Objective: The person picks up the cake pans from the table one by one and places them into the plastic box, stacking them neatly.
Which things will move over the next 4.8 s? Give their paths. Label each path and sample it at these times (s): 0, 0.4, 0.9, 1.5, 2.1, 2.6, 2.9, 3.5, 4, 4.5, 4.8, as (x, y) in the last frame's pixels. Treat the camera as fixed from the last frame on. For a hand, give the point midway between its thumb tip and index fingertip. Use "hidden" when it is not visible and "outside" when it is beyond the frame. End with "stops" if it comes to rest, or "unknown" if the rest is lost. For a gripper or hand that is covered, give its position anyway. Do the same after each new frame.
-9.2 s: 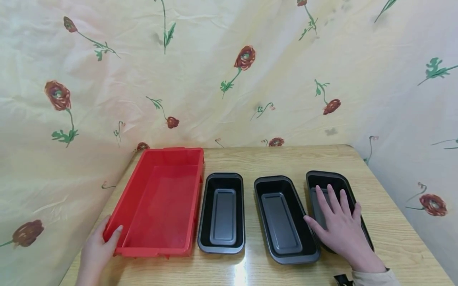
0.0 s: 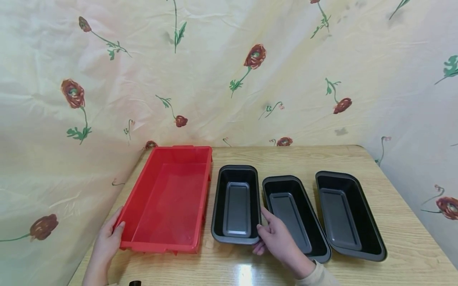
small dark loaf pan: (237, 203) (237, 200) (234, 194) (230, 190) (224, 187) (220, 186) (216, 186) (211, 185) (207, 185) (203, 184) (201, 184)
right hand: (266, 215) (266, 211) (265, 205) (262, 200) (254, 198) (250, 196) (246, 195) (241, 193) (237, 193) (233, 193) (231, 193)

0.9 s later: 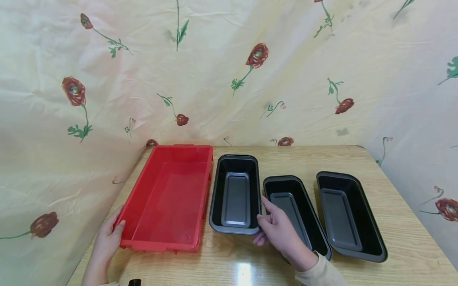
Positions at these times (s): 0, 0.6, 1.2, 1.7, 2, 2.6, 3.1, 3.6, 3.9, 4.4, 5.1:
small dark loaf pan: (235, 194) (231, 189) (225, 186) (221, 186) (217, 185) (212, 184) (208, 184) (204, 183) (202, 183) (198, 183) (192, 184)
right hand: (266, 205) (263, 200) (255, 198) (251, 196) (247, 195) (242, 193) (238, 192) (234, 193) (232, 192) (227, 192) (221, 192)

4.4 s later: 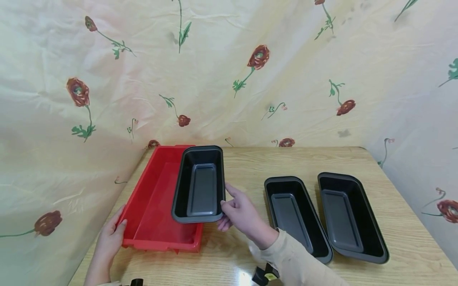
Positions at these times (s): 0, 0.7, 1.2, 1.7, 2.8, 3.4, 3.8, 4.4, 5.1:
small dark loaf pan: (200, 184) (194, 185) (189, 186) (186, 186) (181, 187) (181, 189) (181, 191) (181, 193) (179, 194)
right hand: (228, 192) (222, 192) (218, 193) (213, 192) (207, 193) (205, 194) (204, 195) (204, 196) (200, 196)

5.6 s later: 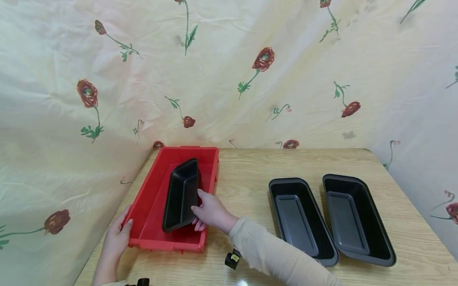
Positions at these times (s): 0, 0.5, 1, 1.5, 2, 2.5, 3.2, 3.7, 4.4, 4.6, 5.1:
right hand: (197, 200) (196, 203) (200, 202) (195, 206) (202, 213) (225, 212) (256, 209) (274, 209) (305, 212) (313, 215) (331, 222)

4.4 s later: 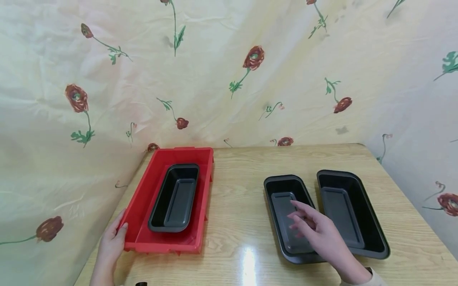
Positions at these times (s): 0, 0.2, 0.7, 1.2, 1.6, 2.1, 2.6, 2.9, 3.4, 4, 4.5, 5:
right hand: (298, 209) (307, 211) (325, 218) (336, 225) (341, 233) (339, 238) (335, 238) (335, 236) (336, 235) (332, 237) (330, 239) (328, 238)

